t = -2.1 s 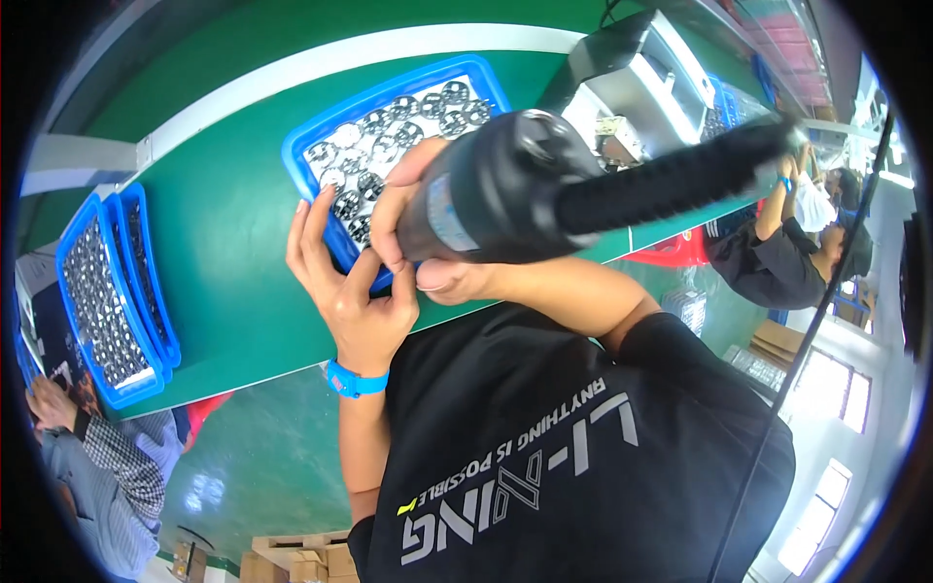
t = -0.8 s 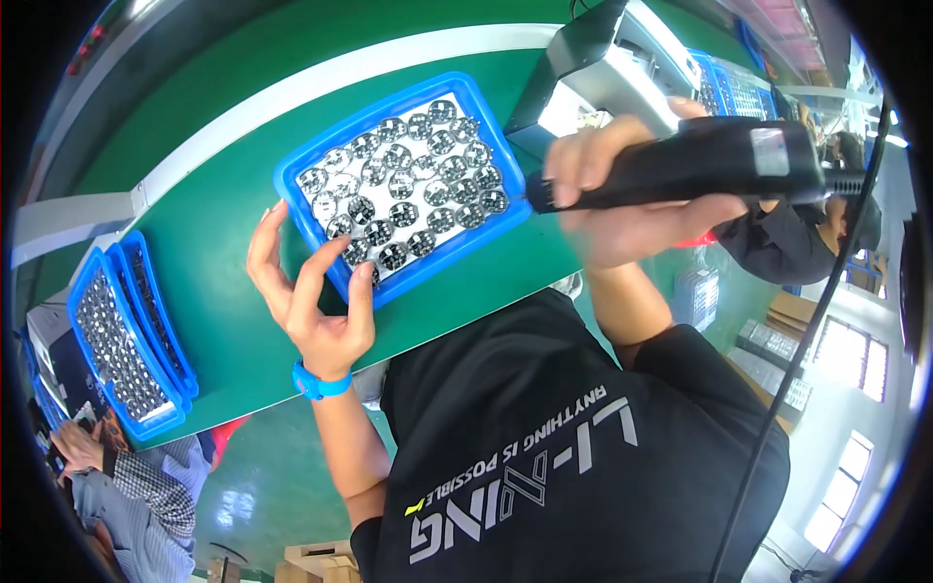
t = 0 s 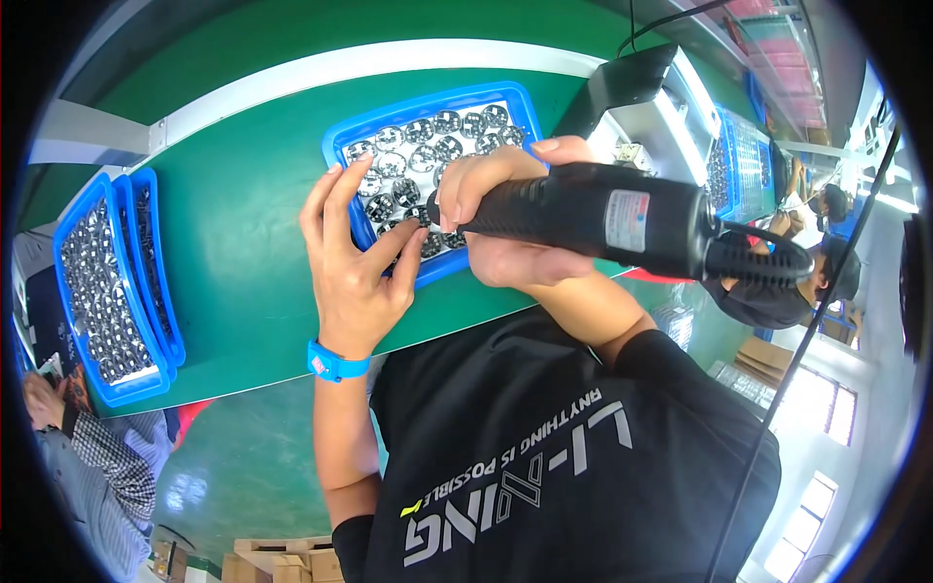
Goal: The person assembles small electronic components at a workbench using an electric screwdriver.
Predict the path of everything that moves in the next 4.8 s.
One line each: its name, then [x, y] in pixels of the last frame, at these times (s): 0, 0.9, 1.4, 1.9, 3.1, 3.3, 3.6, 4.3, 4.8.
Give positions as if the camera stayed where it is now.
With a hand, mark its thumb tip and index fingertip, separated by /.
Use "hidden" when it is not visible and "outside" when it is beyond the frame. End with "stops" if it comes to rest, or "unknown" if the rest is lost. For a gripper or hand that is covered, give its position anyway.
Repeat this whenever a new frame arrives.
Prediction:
black electric screwdriver: [571, 211] [769, 205] [755, 184] [621, 174] [692, 156] [733, 185] [737, 200] [746, 209] [745, 206]
left hand: [413, 235]/[410, 225] [413, 248]/[416, 227] [409, 251]/[409, 224] [427, 255]/[412, 220] [388, 198]/[392, 182] [391, 181]/[401, 167] [392, 184]/[406, 172] [401, 186]/[405, 181] [399, 180]/[396, 180]
right hand: [602, 289]/[544, 128] [796, 262]/[771, 146] [775, 225]/[732, 138] [661, 244]/[562, 95] [746, 209]/[657, 83] [777, 233]/[736, 127] [773, 248]/[745, 154] [774, 266]/[758, 166] [776, 265]/[761, 168]

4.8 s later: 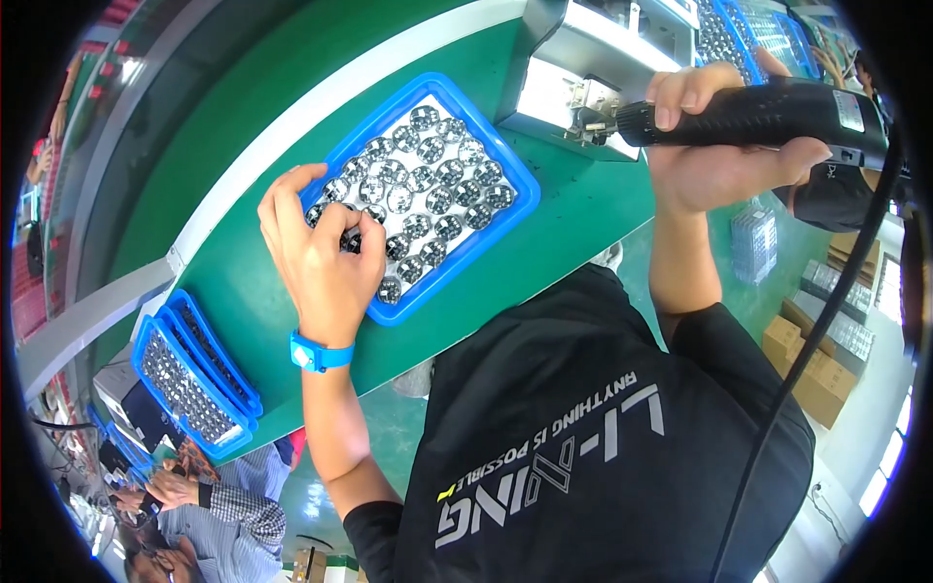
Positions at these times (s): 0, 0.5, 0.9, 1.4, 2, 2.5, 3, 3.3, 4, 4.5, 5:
black electric screwdriver: [758, 117] [782, 135] [774, 127] [739, 109] [476, 143] [463, 147] [454, 142] [421, 146] [581, 47] [749, 105] [711, 101]
left hand: [361, 222]/[355, 227] [374, 246]/[367, 227] [381, 245]/[373, 225] [394, 268]/[374, 227] [397, 265]/[375, 227] [397, 266]/[374, 227] [398, 266]/[374, 228] [397, 266]/[373, 228] [402, 269]/[382, 230] [378, 264]/[365, 225] [351, 267]/[351, 224]
right hand: [821, 193]/[760, 55] [829, 215]/[796, 58] [823, 215]/[743, 39] [817, 190]/[724, 45] [591, 223]/[423, 49] [576, 226]/[407, 54] [545, 228]/[400, 66] [472, 231]/[375, 79] [655, 139]/outside [802, 175]/[727, 32] [789, 160]/[667, 25]

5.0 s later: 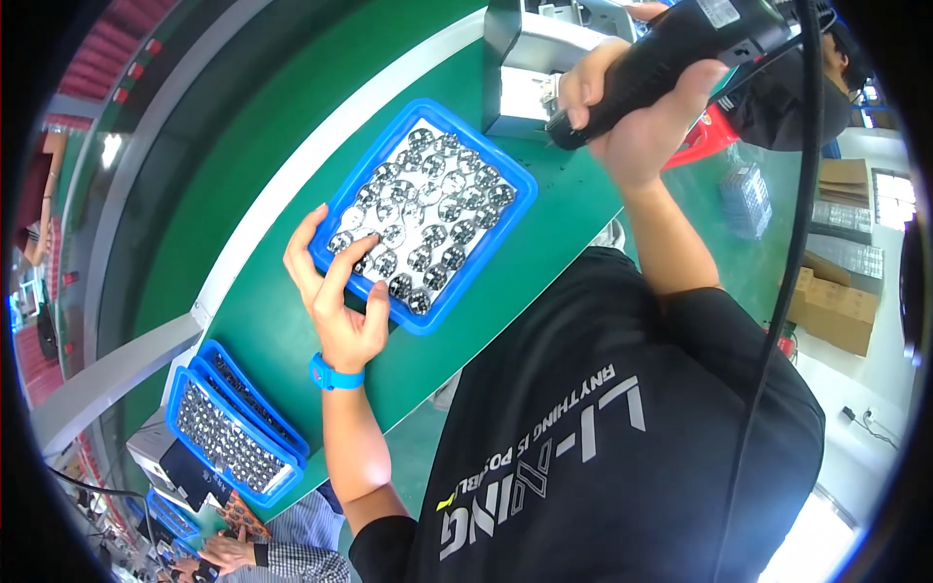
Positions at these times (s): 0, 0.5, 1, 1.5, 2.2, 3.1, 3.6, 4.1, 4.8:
black electric screwdriver: [656, 61] [436, 135] [423, 140] [694, 57] [687, 60] [692, 78] [450, 108] [408, 133] [541, 60]
right hand: [729, 86]/[607, 11] [453, 192]/[375, 119] [435, 189]/[371, 112] [736, 87]/outside [733, 81]/[657, 15] [751, 100]/[643, 63] [481, 150]/[392, 88] [413, 180]/[360, 124] [587, 122]/[472, 10]

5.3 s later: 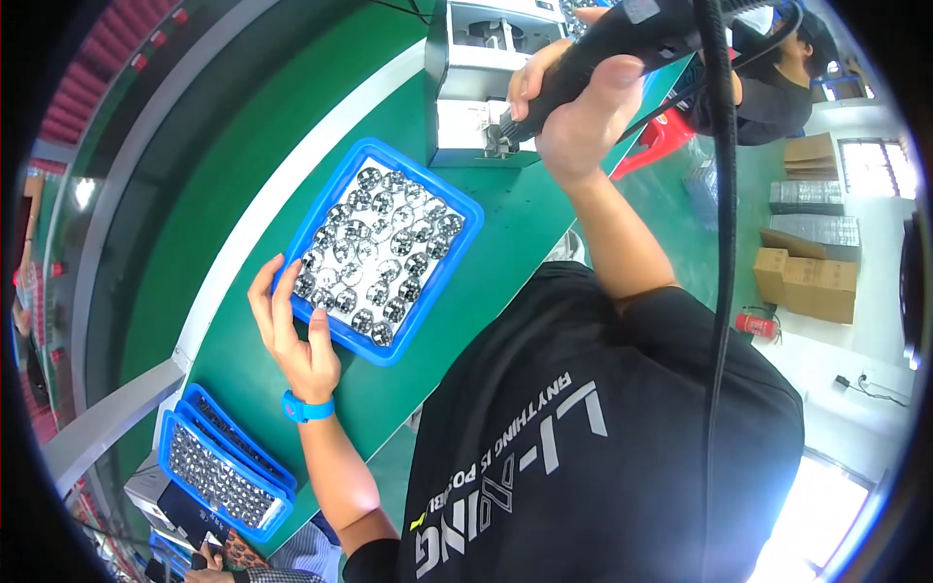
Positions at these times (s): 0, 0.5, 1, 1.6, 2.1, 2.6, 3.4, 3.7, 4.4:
black electric screwdriver: [601, 55] [508, 89] [301, 181] [303, 202] [657, 6] [663, 57] [541, 77] [318, 175] [288, 195]
right hand: [621, 69]/[547, 39] [584, 101]/[446, 34] [313, 223]/[273, 142] [311, 258]/[269, 168] [745, 85]/outside [734, 86]/[638, 2] [645, 89]/[483, 20] [381, 211]/[280, 133] [298, 243]/[264, 169]

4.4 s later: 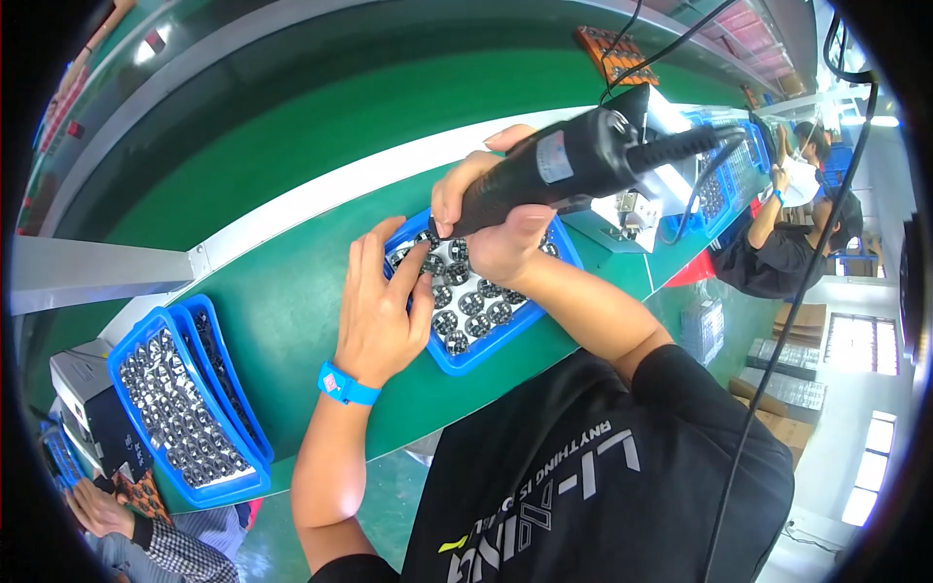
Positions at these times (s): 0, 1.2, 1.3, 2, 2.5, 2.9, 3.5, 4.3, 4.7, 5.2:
black electric screwdriver: [532, 175] [749, 228] [751, 228] [706, 201] [545, 153] [528, 168] [489, 148] [747, 216] [736, 204] [626, 221]
left hand: [420, 276]/[423, 246] [417, 274]/[415, 245] [418, 273]/[415, 244] [408, 280]/[415, 244] [404, 286]/[415, 246] [404, 285]/[417, 245] [409, 281]/[415, 245] [420, 269]/[416, 268] stops
right hand: [552, 224]/[488, 133] [772, 258]/[756, 184] [771, 259]/[754, 183] [746, 236]/[679, 142] [562, 187]/[498, 117] [528, 215]/[478, 132] [481, 177]/[453, 131] [769, 246]/[730, 179] [757, 222]/[718, 163] [662, 274]/[580, 154]

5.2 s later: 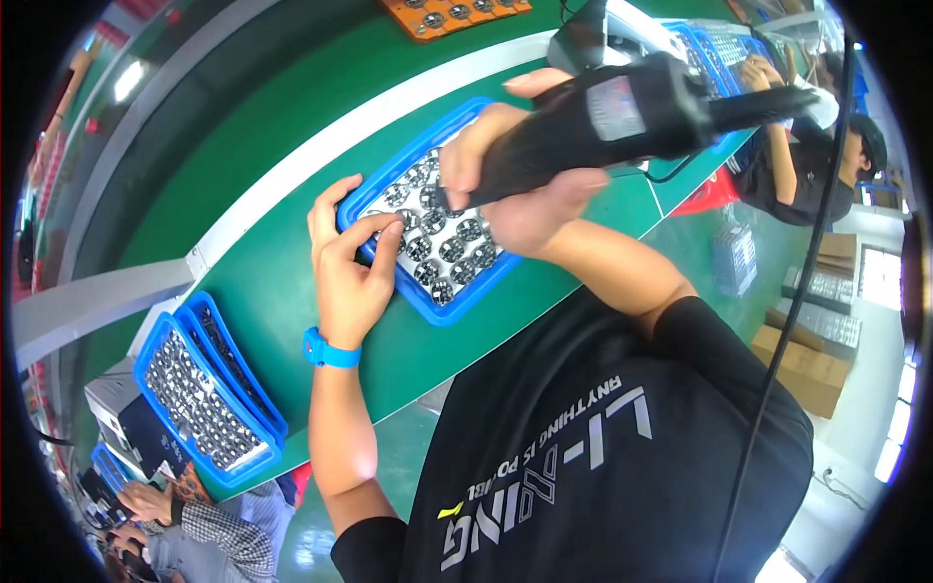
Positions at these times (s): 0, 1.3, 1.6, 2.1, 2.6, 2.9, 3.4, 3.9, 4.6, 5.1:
black electric screwdriver: [569, 131] [426, 108] [718, 102] [719, 103] [517, 98] [469, 106] [434, 128] [469, 114] [733, 97] [697, 98]
left hand: [394, 229]/[394, 220] [396, 233]/[395, 224] [390, 229]/[390, 221] [377, 228]/[390, 216] [372, 241]/[394, 216] [370, 241]/[394, 214] [393, 234]/[390, 214] [401, 231]/[394, 216] [339, 216]/[348, 203] [346, 229]/[346, 209]
right hand: [619, 187]/[507, 70] [416, 162]/[392, 79] [763, 141]/[682, 35] [760, 119]/[699, 61] [565, 157]/[446, 69] [478, 154]/[402, 92] [422, 193]/[375, 120] [493, 172]/[416, 69] [765, 135]/[702, 62] [743, 116]/[667, 64]

